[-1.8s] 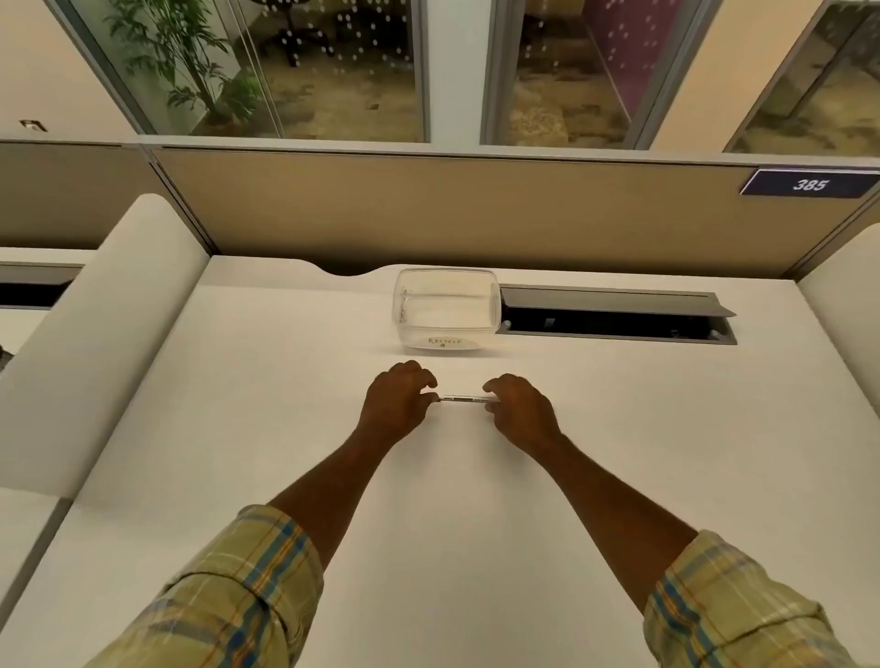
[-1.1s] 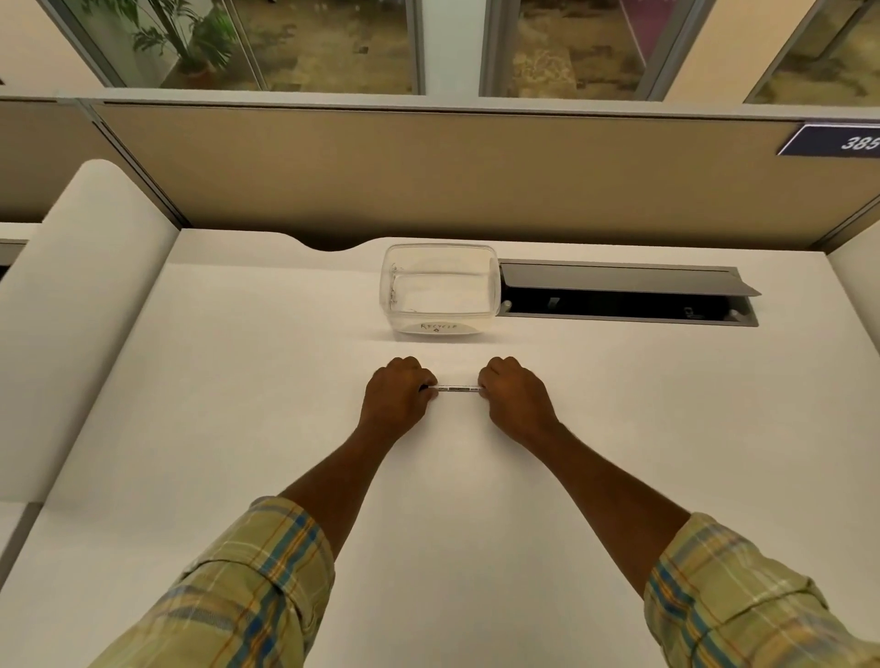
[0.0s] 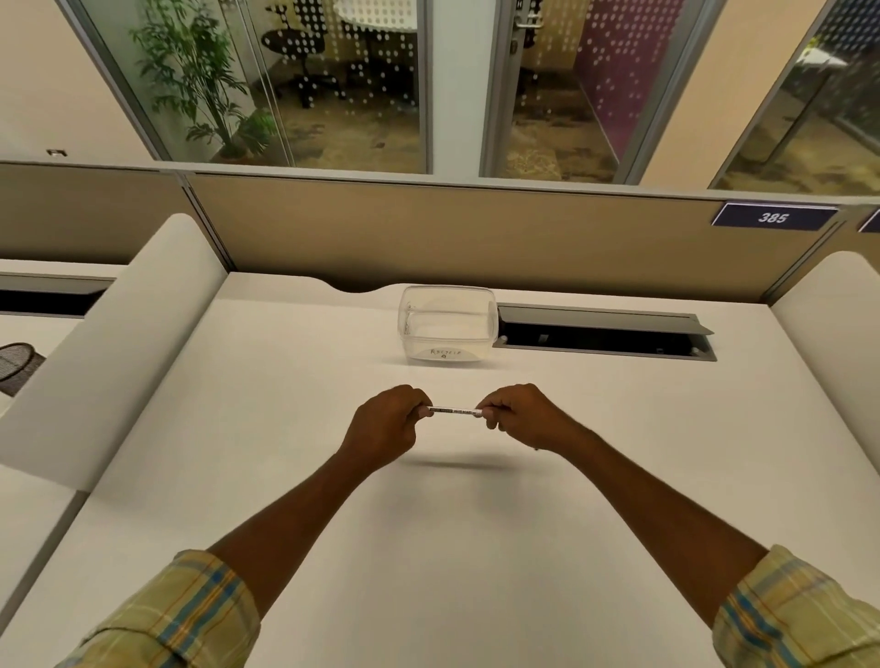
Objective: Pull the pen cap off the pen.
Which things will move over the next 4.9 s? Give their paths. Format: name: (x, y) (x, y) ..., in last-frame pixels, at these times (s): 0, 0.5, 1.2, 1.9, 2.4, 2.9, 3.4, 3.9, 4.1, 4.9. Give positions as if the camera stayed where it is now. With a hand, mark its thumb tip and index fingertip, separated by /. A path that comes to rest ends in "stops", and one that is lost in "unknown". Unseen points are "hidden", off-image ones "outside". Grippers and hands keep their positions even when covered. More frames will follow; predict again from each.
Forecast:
left hand: (420, 406)/(424, 411) (410, 424)/(419, 438) (423, 414)/(431, 427) (410, 419)/(419, 442) (410, 412)/(419, 430) (412, 414)/(417, 437) (411, 412)/(417, 434) (404, 408)/(415, 422) (405, 406)/(414, 425) (404, 398)/(414, 420)
right hand: (489, 412)/(483, 421) (502, 423)/(495, 442) (497, 416)/(491, 442) (512, 421)/(503, 436) (493, 411)/(490, 442) (492, 415)/(484, 425) (493, 409)/(488, 436) (487, 405)/(488, 437) (489, 398)/(488, 430) (496, 401)/(491, 420)

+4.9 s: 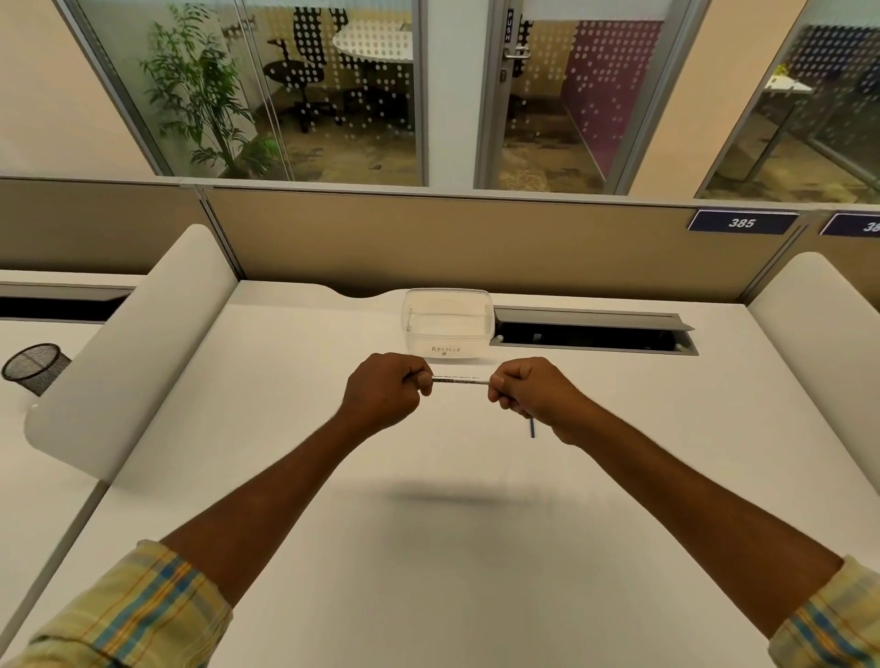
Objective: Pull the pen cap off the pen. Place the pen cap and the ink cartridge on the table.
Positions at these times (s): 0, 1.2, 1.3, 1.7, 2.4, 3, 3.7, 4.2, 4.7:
clear pen barrel: (448, 380) (455, 384) (455, 386) (430, 390) (431, 379) (423, 381) (424, 387) (424, 393) (424, 400)
black pen cap: hidden hidden hidden (518, 383) (510, 366) (512, 359) (510, 374) stops
left hand: (412, 379)/(421, 397) (418, 383)/(428, 400) (419, 385)/(429, 404) (396, 388)/(404, 411) (405, 385)/(414, 403) (408, 385)/(419, 392) (405, 395)/(416, 397) (408, 403)/(411, 404) (419, 399)/(414, 396)
right hand: (494, 380)/(491, 396) (490, 374)/(504, 404) (491, 372)/(504, 404) (523, 384)/(522, 394) (513, 378)/(511, 372) (517, 366)/(517, 365) (516, 375)/(518, 375) (520, 375)/(522, 374) (531, 381)/(530, 385)

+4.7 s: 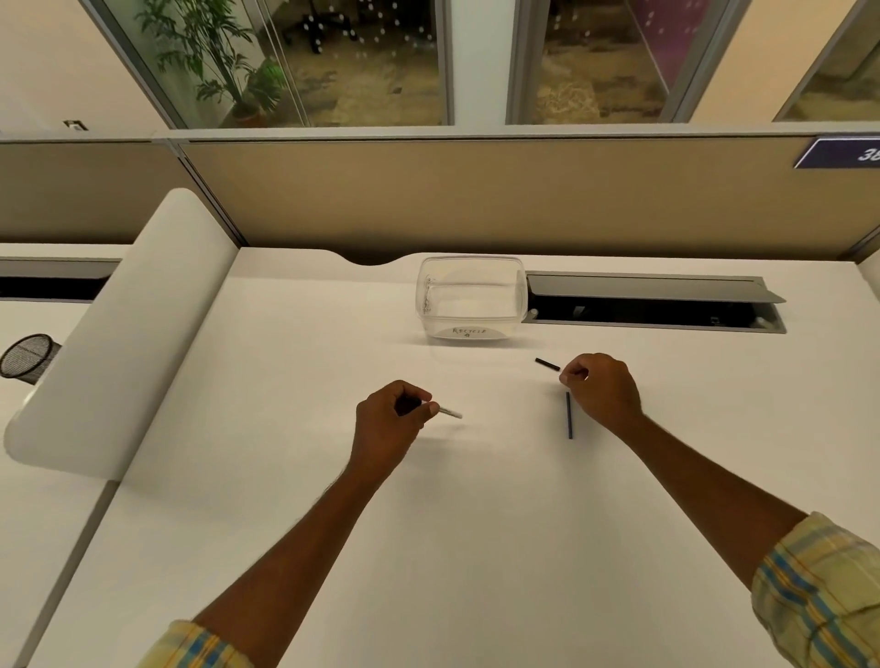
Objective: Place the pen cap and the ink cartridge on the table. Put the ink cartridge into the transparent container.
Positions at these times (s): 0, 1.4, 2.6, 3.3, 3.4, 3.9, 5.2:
clear pen barrel: (440, 409) (462, 415) (426, 412) (387, 420) (381, 416) (384, 415) (403, 390)
blue ink cartridge: hidden hidden (451, 431) (451, 431) (451, 431) (445, 434) (459, 300)
left hand: (434, 406)/(428, 404) (465, 408)/(460, 405) (421, 412)/(417, 411) (359, 441)/(371, 437) (354, 441)/(374, 435) (374, 431)/(377, 439) (391, 409)/(402, 415)
right hand: (570, 376)/(569, 379) (570, 389)/(566, 392) (545, 389)/(542, 394) (467, 418)/(468, 414) (462, 420)/(462, 417) (461, 427)/(462, 426) (473, 307)/(476, 312)

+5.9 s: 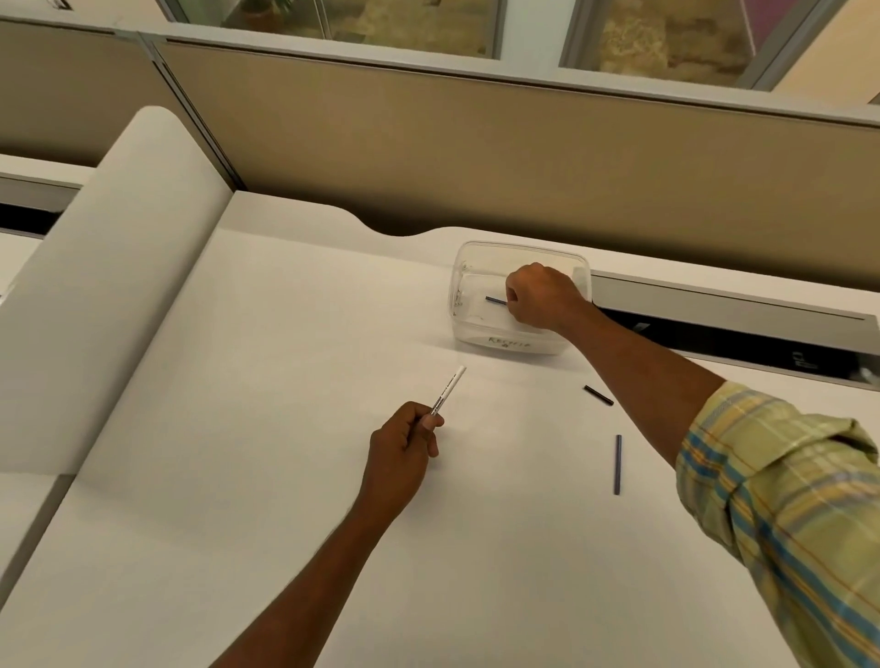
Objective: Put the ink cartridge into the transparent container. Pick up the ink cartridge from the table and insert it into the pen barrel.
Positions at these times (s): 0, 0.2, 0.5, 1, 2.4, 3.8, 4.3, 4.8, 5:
clear pen barrel: (441, 399) (441, 400) (431, 405) (442, 441) (477, 471) (497, 494) (495, 496) (507, 505) (516, 504)
blue ink cartridge: (617, 464) (617, 464) (617, 464) (617, 464) (602, 454) (575, 459) (576, 465) (577, 468) (550, 474)
left hand: (425, 419)/(439, 427) (423, 419)/(438, 428) (414, 428)/(428, 438) (423, 469)/(435, 482) (454, 495)/(462, 513) (472, 500)/(481, 511) (474, 502)/(478, 514) (481, 515)/(490, 522) (489, 515)/(501, 523)
right hand: (522, 301)/(519, 306) (523, 299)/(521, 304) (533, 294)/(533, 300) (586, 371)/(591, 380) (625, 487)/(636, 484) (617, 502)/(609, 488) (615, 507)/(608, 492) (602, 498)/(601, 483) (582, 506)/(579, 478)

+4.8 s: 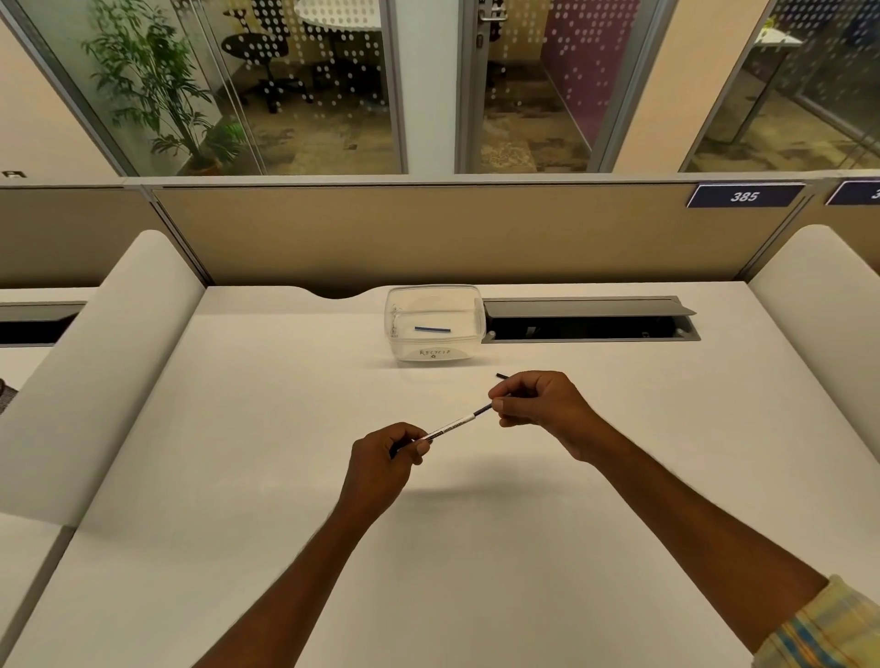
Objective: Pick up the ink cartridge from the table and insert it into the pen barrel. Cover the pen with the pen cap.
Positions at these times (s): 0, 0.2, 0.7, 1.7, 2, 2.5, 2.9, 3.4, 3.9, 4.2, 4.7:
clear pen barrel: (439, 432) (444, 430) (446, 430) (432, 429) (431, 430) (435, 431) (425, 429) (425, 434) (435, 453) (443, 461) (453, 471)
black pen cap: (503, 376) (503, 376) (503, 376) (503, 376) (503, 376) (507, 376) (501, 382) (484, 404) (484, 436) (495, 447) (505, 464)
blue ink cartridge: (485, 408) (468, 416) hidden hidden hidden hidden hidden hidden hidden hidden hidden
left hand: (423, 446)/(428, 446) (428, 444)/(435, 443) (442, 454)/(442, 447) (438, 458)/(421, 447) (432, 452)/(421, 443) (427, 446)/(424, 441) (413, 442)/(416, 441) (410, 444)/(415, 447) (418, 462)/(423, 470) (423, 470)/(428, 478) (429, 483)/(435, 490)
right hand: (494, 407)/(493, 399) (484, 415)/(479, 398) (475, 422)/(468, 397) (521, 391)/(523, 387) (516, 385)/(519, 378) (517, 384)/(518, 380) (513, 395)/(511, 388) (500, 409)/(496, 402) (501, 441)/(497, 434) (512, 451)/(507, 445) (505, 467)/(498, 463)

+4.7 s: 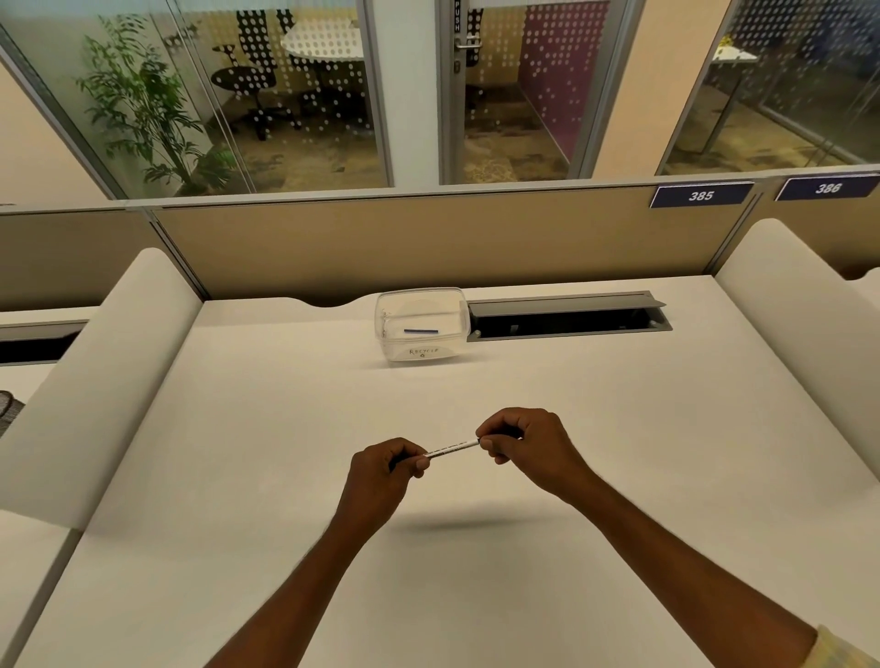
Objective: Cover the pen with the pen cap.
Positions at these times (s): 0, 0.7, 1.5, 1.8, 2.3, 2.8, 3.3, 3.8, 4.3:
clear pen barrel: (441, 450) (441, 440) (439, 435) (434, 436) (435, 430) stops
black pen cap: (488, 439) (487, 436) (485, 431) (478, 433) (477, 430) (478, 427) (483, 424) (484, 420) hidden
left hand: (420, 463)/(425, 468) (417, 446)/(420, 455) (411, 441)/(415, 450) (406, 442)/(412, 450) (399, 438)/(412, 441) (403, 437)/(412, 441) (409, 439)/(416, 445) (410, 437)/(418, 443) (400, 436)/(415, 439)
right hand: (489, 443)/(482, 439) (488, 436)/(485, 441) (488, 434)/(487, 440) (483, 430)/(485, 446) (481, 427)/(495, 447) (477, 432)/(481, 428) (489, 428)/(479, 420) (496, 421)/(484, 420) (487, 423)/(483, 431)

